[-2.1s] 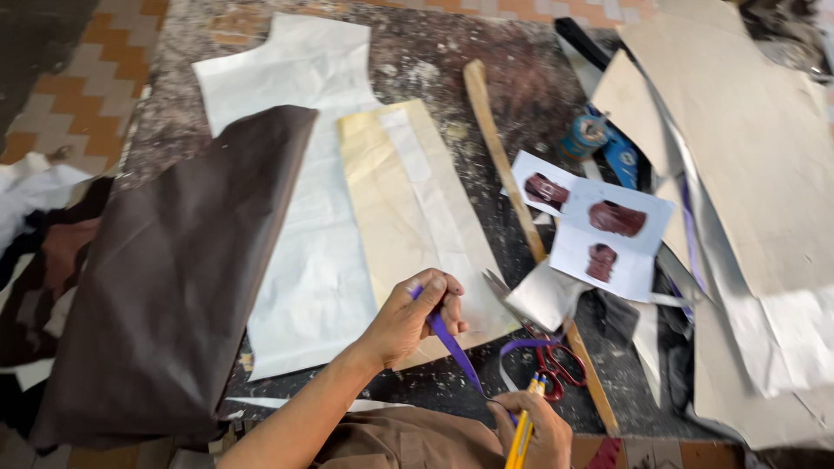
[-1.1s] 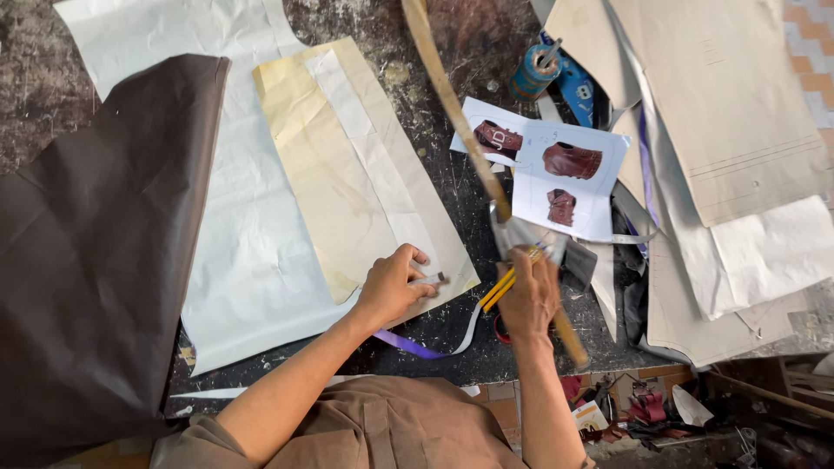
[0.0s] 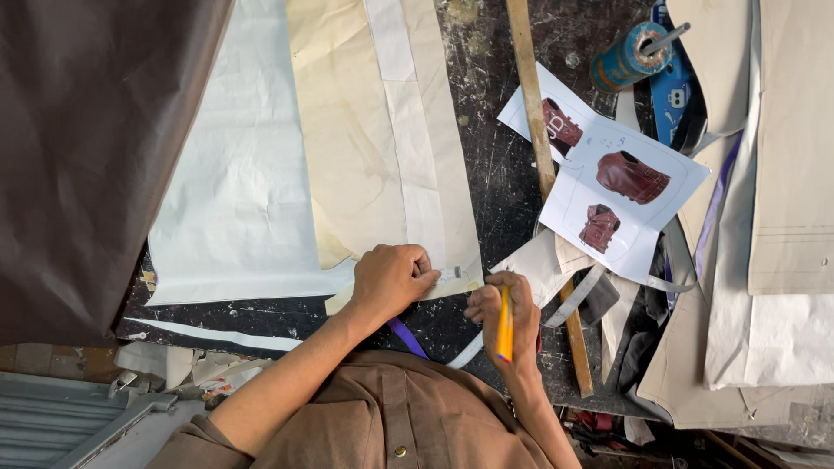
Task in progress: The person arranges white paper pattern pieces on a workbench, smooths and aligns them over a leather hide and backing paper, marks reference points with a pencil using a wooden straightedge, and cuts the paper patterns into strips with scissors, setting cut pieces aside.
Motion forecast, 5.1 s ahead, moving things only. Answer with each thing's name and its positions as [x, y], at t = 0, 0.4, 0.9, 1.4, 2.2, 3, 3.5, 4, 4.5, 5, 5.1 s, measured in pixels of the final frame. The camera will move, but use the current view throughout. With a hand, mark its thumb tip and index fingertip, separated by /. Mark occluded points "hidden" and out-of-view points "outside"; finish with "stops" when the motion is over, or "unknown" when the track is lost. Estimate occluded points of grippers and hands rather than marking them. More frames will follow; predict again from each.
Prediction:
purple and white measuring tape: [450, 363] [458, 361] [462, 361] [452, 342] [458, 360] [454, 358] [448, 333] [443, 329] [435, 324] [425, 236] [422, 229]
yellow pencils: [504, 322] [528, 323] [513, 311] [520, 309] [502, 311] [505, 322] [503, 264] [496, 246] stops
left hand: [438, 275]/[423, 278] [439, 275]/[425, 279] [442, 270]/[430, 274] [393, 229]/[389, 236] [444, 274]/[429, 280] [445, 273]/[430, 279] [442, 215]/[428, 222] [439, 215]/[426, 224] [437, 213]/[425, 221] [417, 133]/[404, 141] [416, 129]/[402, 137]
right hand: [485, 284]/[489, 279] [507, 286]/[492, 278] [493, 285]/[491, 273] [504, 285]/[501, 273] [481, 288]/[485, 277] [481, 294]/[489, 280] [480, 245]/[487, 230] [471, 230]/[479, 214] [468, 224]/[477, 205] [474, 222]/[481, 212] [474, 220]/[481, 210]

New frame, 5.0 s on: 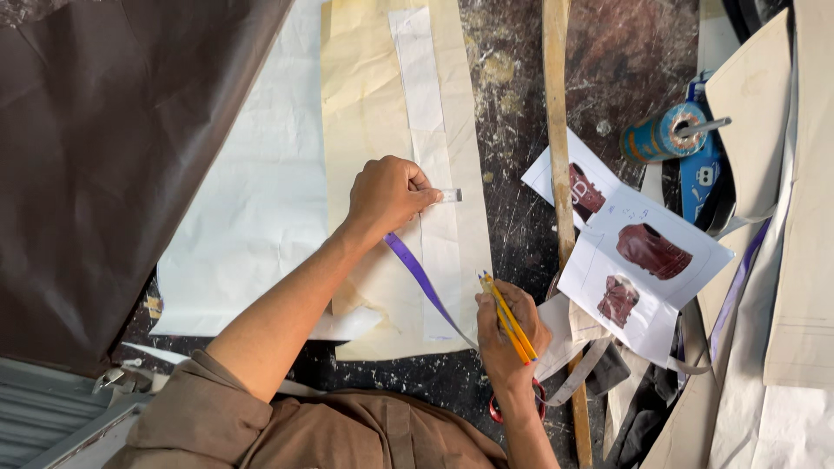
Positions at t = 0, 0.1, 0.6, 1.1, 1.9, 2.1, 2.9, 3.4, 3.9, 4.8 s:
purple and white measuring tape: [437, 302] [435, 295] [443, 289] [446, 293] [437, 259] [429, 205] [445, 219] [446, 220] [443, 194] [443, 162]
yellow pencils: [509, 320] [510, 318] [515, 256] [500, 228] [497, 240] [498, 237] [503, 144] [491, 122] [496, 138] [511, 126]
left hand: [440, 197]/[426, 203] [440, 192]/[424, 198] [441, 188]/[422, 196] [441, 190]/[420, 195] [439, 152]/[423, 160] [432, 97]/[414, 108] [424, 95]/[409, 103] [425, 92]/[408, 103] [422, 56]/[407, 64] [417, 16]/[404, 18]
right hand: [489, 295]/[497, 284] [489, 292]/[497, 282] [488, 230]/[495, 220] [473, 207]/[485, 191] [474, 213]/[487, 203] [477, 209]/[489, 201] [473, 119]/[481, 111] [460, 102]/[469, 87] [469, 108]/[478, 103] [480, 96]/[483, 94]

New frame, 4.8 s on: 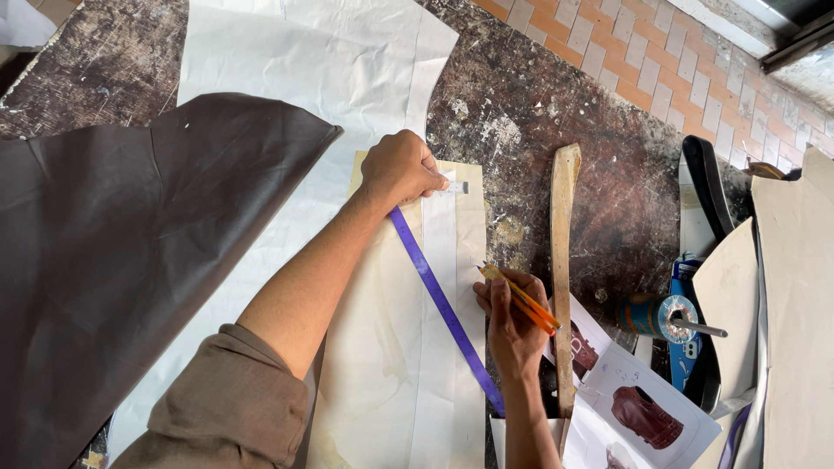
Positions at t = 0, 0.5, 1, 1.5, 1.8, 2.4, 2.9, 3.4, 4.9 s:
purple and white measuring tape: [447, 313] [449, 311] [459, 331] outside outside outside stops
yellow pencils: [523, 300] [507, 210] [526, 336] outside outside outside stops
left hand: [443, 187]/[430, 185] [444, 186]/[430, 182] [467, 200]/[448, 200] outside outside outside/[407, 445] outside/[422, 441] outside/[424, 440] outside/[425, 440]
right hand: [501, 279]/[500, 271] [482, 194]/[485, 184] [507, 303]/[512, 280] outside outside outside outside outside outside

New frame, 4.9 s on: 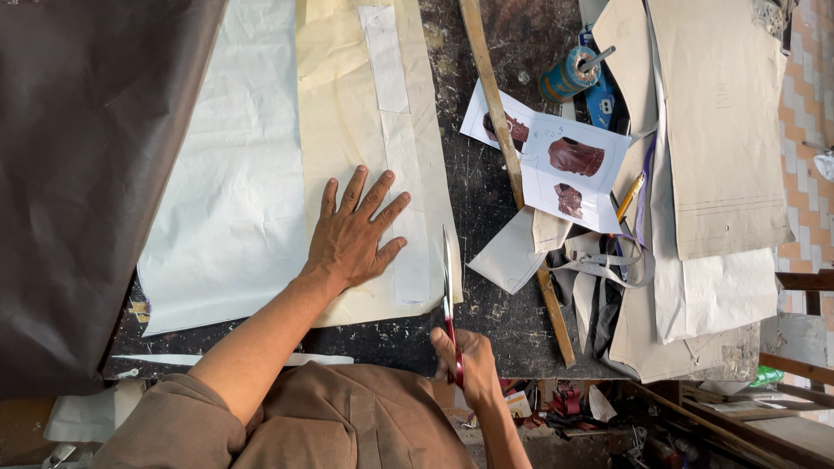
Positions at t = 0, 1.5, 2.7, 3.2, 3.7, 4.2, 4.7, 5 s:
red-handled scissors: [448, 310] [450, 236] [439, 188] [433, 158] [428, 128] [427, 104] [422, 72] [425, 77]
cream paper sheet with white strip: [374, 159] [376, 163] [381, 176] stops
left hand: [403, 242]/[407, 198] [405, 237]/[396, 186] [395, 133]/[385, 87] [394, 131]/[385, 85] [394, 129]/[382, 85] [394, 128]/[382, 81] [393, 124]/[381, 76] [392, 123]/[379, 74]
right hand: [434, 331]/[446, 359] [434, 251]/[452, 280] [419, 199]/[439, 232] [413, 167]/[432, 203] [409, 140]/[436, 176] [405, 112]/[436, 149] [402, 61]/[428, 108] [400, 77]/[431, 120]

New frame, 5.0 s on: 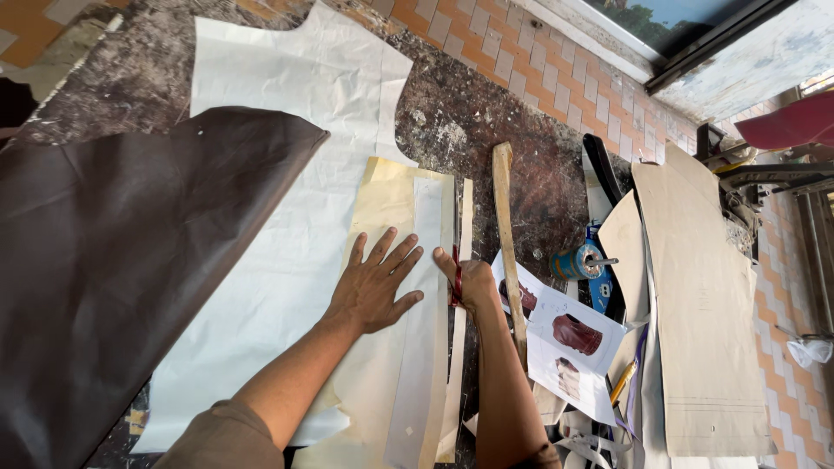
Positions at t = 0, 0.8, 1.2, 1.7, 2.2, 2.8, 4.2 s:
red-handled scissors: [456, 253] [480, 445] [479, 441] [479, 445] [479, 441] outside outside
cream paper sheet with white strip: [391, 319] [385, 322] [384, 340] [480, 331] [448, 331] [447, 300] [445, 303]
left hand: [421, 293]/[418, 247] [394, 387]/[444, 373] [425, 381]/[435, 369] [486, 275]/[486, 247] [441, 291]/[413, 222] [405, 341]/[406, 299] [403, 379]/[409, 318]
right hand: [436, 253]/[455, 291] [446, 464]/outside [450, 462]/outside [446, 463]/outside [452, 458]/outside outside outside

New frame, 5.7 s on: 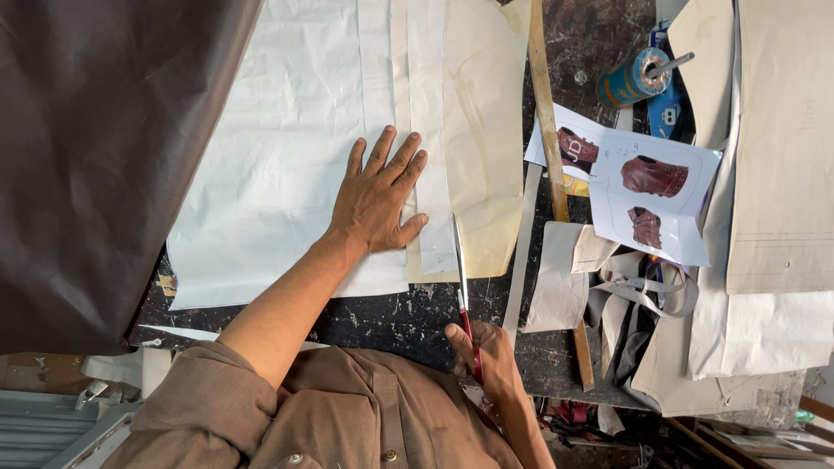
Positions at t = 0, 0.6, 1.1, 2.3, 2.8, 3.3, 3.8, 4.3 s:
red-handled scissors: [463, 302] [461, 274] [461, 249] [466, 281] [456, 246] [455, 210] [453, 182] [450, 150]
cream paper sheet with white strip: [459, 137] [459, 116] [457, 116] [461, 148] [466, 144] stops
left hand: [421, 218]/[420, 155] [431, 214]/[420, 151] [437, 213]/[420, 150] [421, 147]/[416, 94] [420, 146]/[414, 94] [422, 144]/[414, 95] [422, 141]/[414, 94] [424, 137]/[415, 91]
right hand: [449, 326]/[464, 354] [443, 298]/[461, 325] [441, 271]/[457, 300] [446, 290]/[461, 321] [439, 258]/[448, 286] [440, 230]/[449, 262] [438, 196]/[446, 233] [436, 157]/[441, 201]

